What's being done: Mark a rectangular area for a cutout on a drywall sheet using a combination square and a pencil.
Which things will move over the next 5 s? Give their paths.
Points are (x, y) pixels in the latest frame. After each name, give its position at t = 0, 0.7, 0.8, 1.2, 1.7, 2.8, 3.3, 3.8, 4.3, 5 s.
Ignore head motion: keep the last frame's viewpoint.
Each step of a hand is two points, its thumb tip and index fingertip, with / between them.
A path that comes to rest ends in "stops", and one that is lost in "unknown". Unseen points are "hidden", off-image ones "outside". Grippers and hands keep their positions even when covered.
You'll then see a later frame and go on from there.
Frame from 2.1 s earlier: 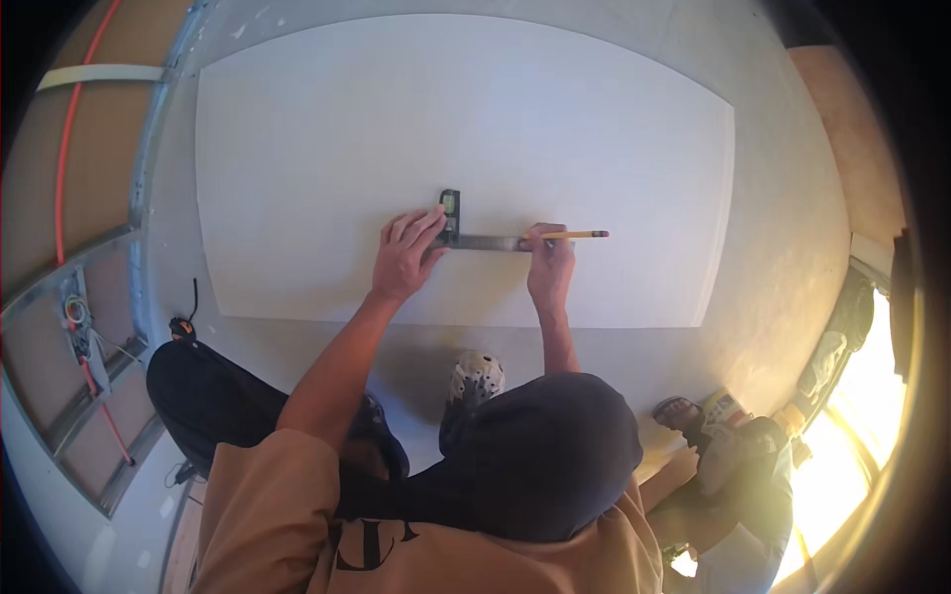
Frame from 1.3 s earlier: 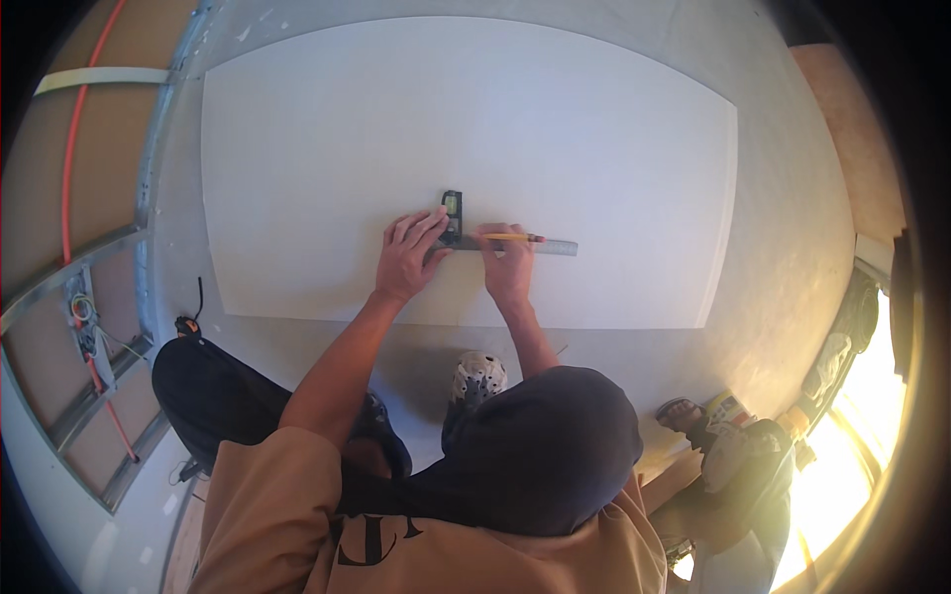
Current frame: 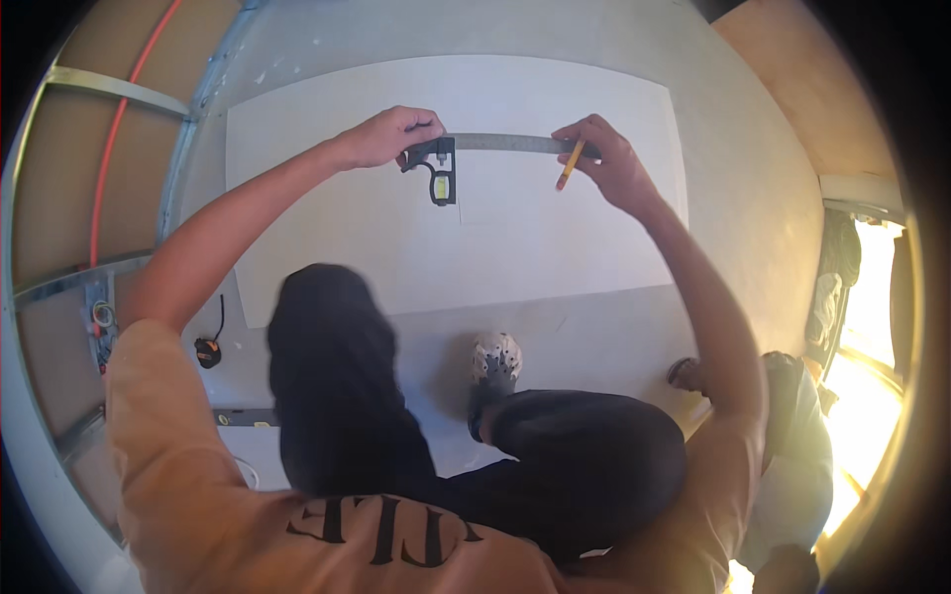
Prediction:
metal combination square with black head: (483, 143) (478, 186) (478, 190) (475, 187) (473, 188) (476, 191) (477, 190) (479, 192) (481, 190) (487, 189)
yellow pencil: (571, 163) (527, 198) (528, 200) (529, 196) (527, 195) (532, 201) (533, 200) (534, 199) (531, 198) (544, 221)
left hand: (439, 132)/(438, 148) (448, 210)/(454, 177) (452, 225)/(453, 181) (449, 237)/(452, 183) (444, 237)/(449, 185) (447, 242)/(451, 187) (448, 242)/(452, 186) (453, 242)/(457, 192) (454, 238)/(461, 192) (454, 239)/(467, 194)
right hand: (568, 153)/(561, 141) (537, 188)/(530, 177) (537, 189)/(530, 178) (535, 193)/(527, 181) (535, 194)/(524, 181) (541, 197)/(530, 181) (541, 194)/(531, 182) (541, 196)/(530, 182) (537, 194)/(527, 182) (529, 208)/(528, 201)

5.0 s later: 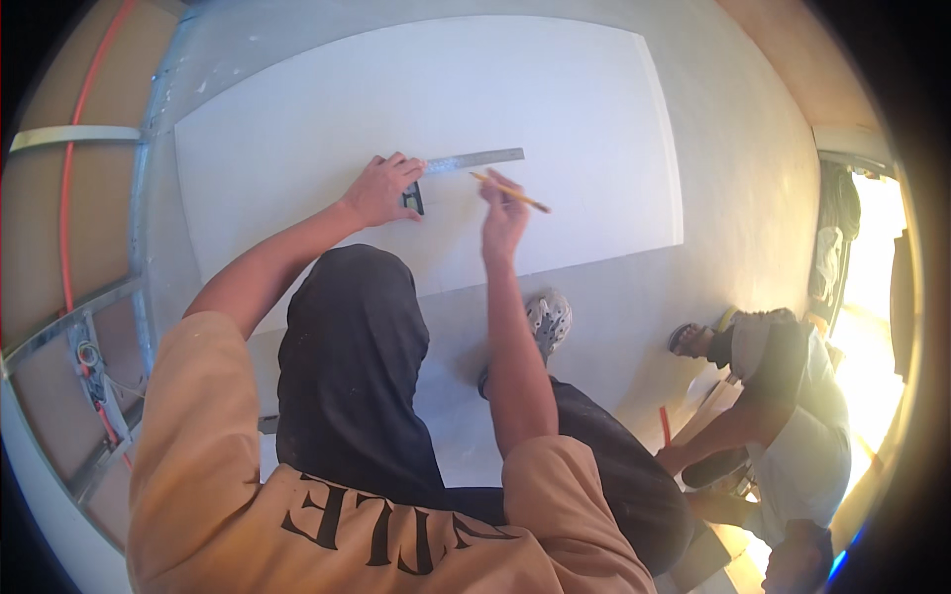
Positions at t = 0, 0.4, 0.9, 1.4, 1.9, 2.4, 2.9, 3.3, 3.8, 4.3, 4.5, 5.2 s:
metal combination square with black head: (446, 163) (444, 161) (446, 161) (443, 163) (444, 163) (442, 161) (442, 161) (442, 164) (438, 165) (471, 136) (475, 179) (477, 195)
yellow pencil: (510, 192) (456, 191) (447, 191) (485, 176) (468, 172) (472, 175) (494, 171) (503, 166) (562, 159) (529, 183) (537, 199) (521, 213)
left hand: (416, 221)/(425, 172) (409, 218)/(418, 168) (408, 215)/(418, 173) (412, 217)/(422, 169) (414, 219)/(421, 173) (411, 220)/(420, 170) (412, 218)/(417, 173) (414, 217)/(420, 169) (399, 212)/(422, 171) (488, 177)/(471, 156) (503, 221)/(491, 205) (473, 207)/(465, 151)
right hand: (491, 179)/(490, 172) (434, 183)/(437, 184) (427, 182)/(431, 182) (463, 171)/(464, 171) (450, 169)/(453, 170) (449, 171)/(451, 171) (473, 167)/(472, 167) (485, 163)/(485, 163) (578, 173)/(580, 182) (493, 203)/(514, 168) (505, 213)/(519, 194) (502, 231)/(519, 219)

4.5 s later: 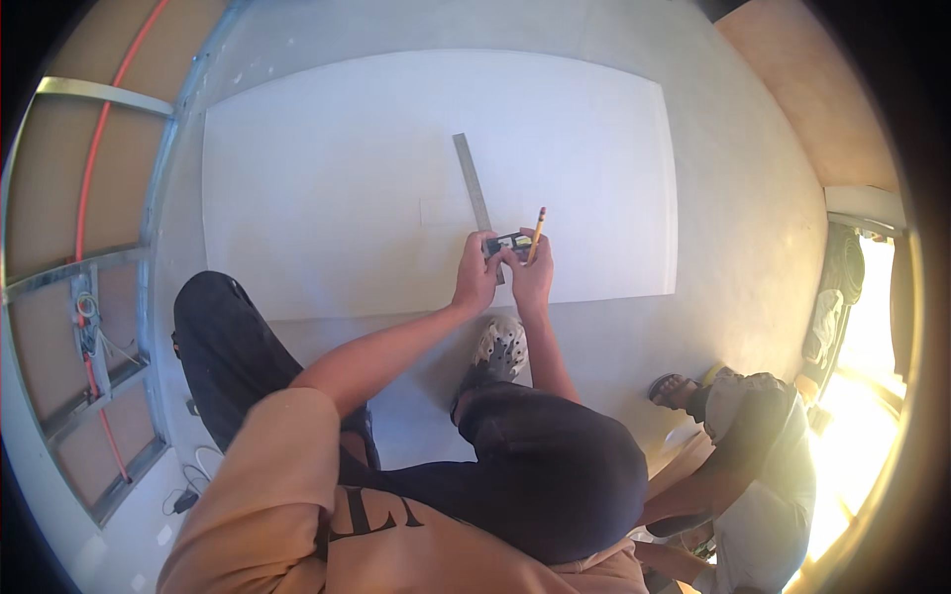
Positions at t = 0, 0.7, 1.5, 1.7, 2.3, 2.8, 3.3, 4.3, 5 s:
metal combination square with black head: (480, 209) (481, 225) (483, 227) (482, 225) (483, 218) (482, 211) (482, 222) (477, 210) (602, 179)
yellow pencil: (536, 236) (521, 248) (521, 251) (538, 236) (483, 237) (474, 231) (475, 258) (510, 220) (631, 201)
left hand: (501, 253)/(492, 236) (475, 236)/(476, 180) (479, 240)/(479, 180) (477, 239)/(477, 180) (474, 230)/(479, 185) (465, 217)/(481, 183) (483, 239)/(478, 183) (469, 206)/(468, 158) (338, 276)/(339, 250)
right hand: (504, 246)/(521, 230) (499, 262)/(518, 253) (503, 264)/(518, 257) (519, 245)/(521, 240) (476, 232)/(480, 219) (468, 231)/(472, 219) (471, 250)/(475, 247) (493, 240)/(507, 225) (601, 216)/(617, 203)

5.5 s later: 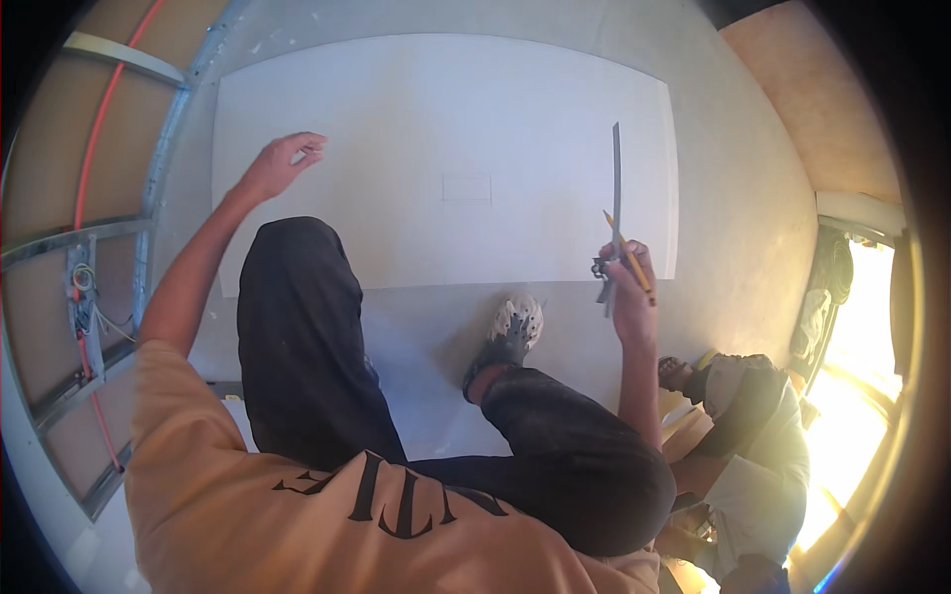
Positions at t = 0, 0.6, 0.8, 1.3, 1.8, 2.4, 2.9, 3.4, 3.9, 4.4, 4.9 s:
metal combination square with black head: (617, 226) (536, 237) (510, 253) (451, 280) (455, 266) (457, 260) (452, 258) (451, 259) (451, 260) (456, 260) (495, 259)
yellow pencil: (629, 257) (543, 264) (523, 279) (468, 295) (469, 278) (481, 284) (475, 288) (476, 287) (474, 288) (476, 290) (518, 284)
left hand: (318, 159)/(323, 143) (341, 221)/(339, 199) (361, 228)/(363, 205) (383, 229)/(388, 210) (424, 286)/(432, 279) (447, 307)/(454, 309) (445, 309)/(453, 312) unknown
right hand: (608, 265)/(620, 248) (519, 269)/(538, 260) (502, 286)/(519, 275) (447, 314)/(457, 287) (446, 309)/(458, 269) (469, 301)/(468, 273) (475, 305)/(464, 279) (478, 304)/(464, 278) (477, 305)/(465, 279) (479, 313)/(469, 284) (518, 299)/(510, 278)

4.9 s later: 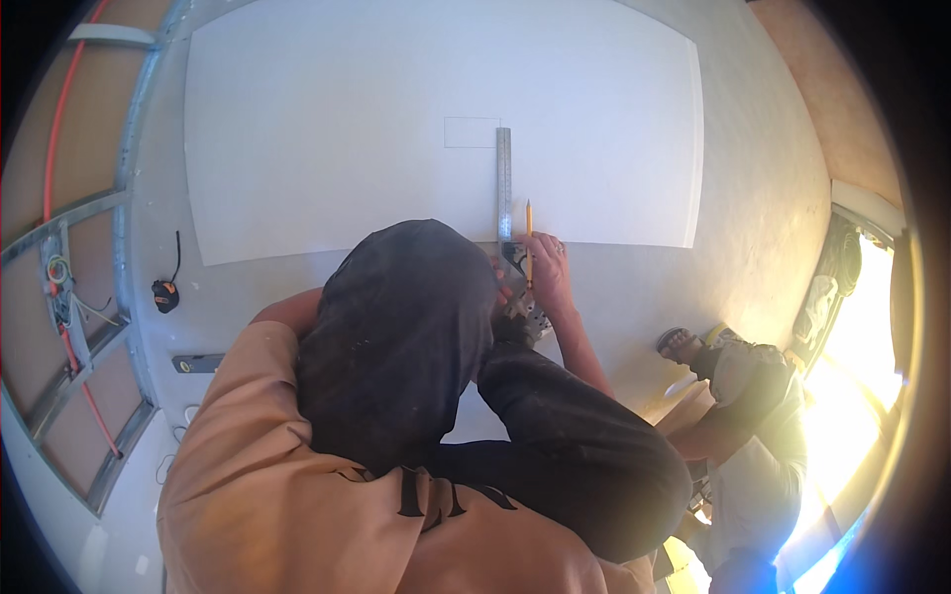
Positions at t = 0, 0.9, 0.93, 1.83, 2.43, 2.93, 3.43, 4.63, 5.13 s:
metal combination square with black head: (504, 214) (503, 216) (503, 216) (502, 216) (450, 207) (421, 147) (302, 164) (81, 308) (82, 314)
yellow pencil: (529, 244) (530, 247) (531, 247) (530, 247) (505, 215) (481, 185) (569, 100) hidden hidden
left hand: (495, 272)/(499, 275) (495, 272)/(499, 277) (495, 272)/(499, 277) (496, 273)/(498, 279) (482, 269)/(480, 269) (413, 190)/(410, 183) (300, 200)/(296, 183) (81, 319)/(87, 316) (82, 326)/(88, 325)
right hand: (528, 260)/(520, 237) (530, 262)/(522, 239) (530, 262)/(522, 239) (529, 262)/(521, 240) (482, 272)/(473, 252) (478, 220)/(475, 193) (568, 114)/(558, 99) (644, 73)/(632, 68) (634, 71)/(625, 70)

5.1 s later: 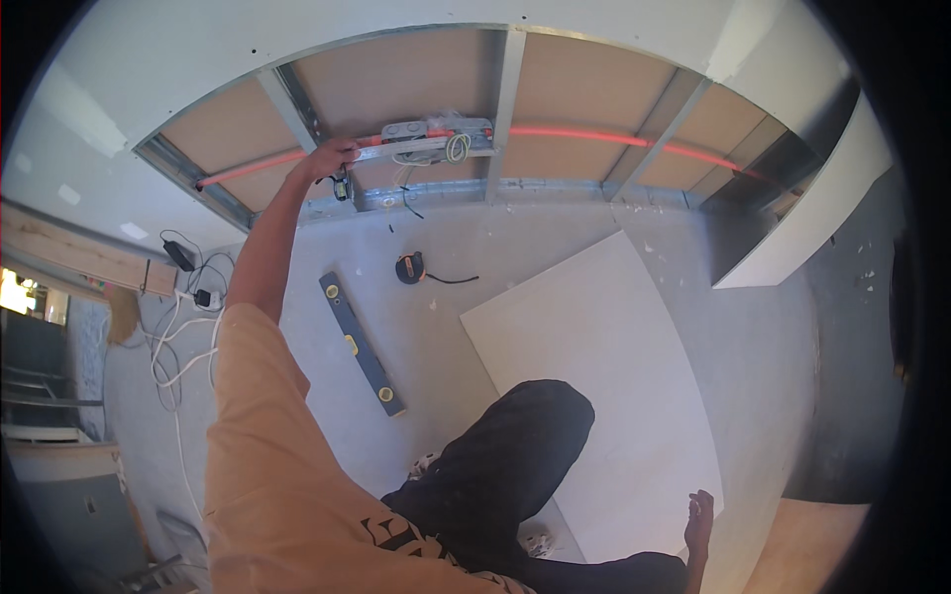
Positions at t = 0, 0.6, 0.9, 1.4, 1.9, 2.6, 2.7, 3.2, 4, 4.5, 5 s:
metal combination square with black head: (371, 151) (373, 154) (370, 152) (335, 175) (610, 395) (594, 442) stops
yellow pencil: hidden hidden hidden hidden (621, 539) (614, 494) stops
left hand: (360, 152)/(358, 159) (362, 154)/(363, 157) (359, 154)/(362, 155) (332, 177)/(329, 178) (598, 389)/(608, 384) (582, 437)/(597, 439) (581, 435)/(597, 438) (590, 454)/(607, 450) stops
right hand: (694, 502)/(690, 499) (694, 500)/(690, 496) (694, 496)/(691, 492) (694, 513)/(696, 508) (613, 534)/(623, 530) (604, 486)/(616, 481) stops

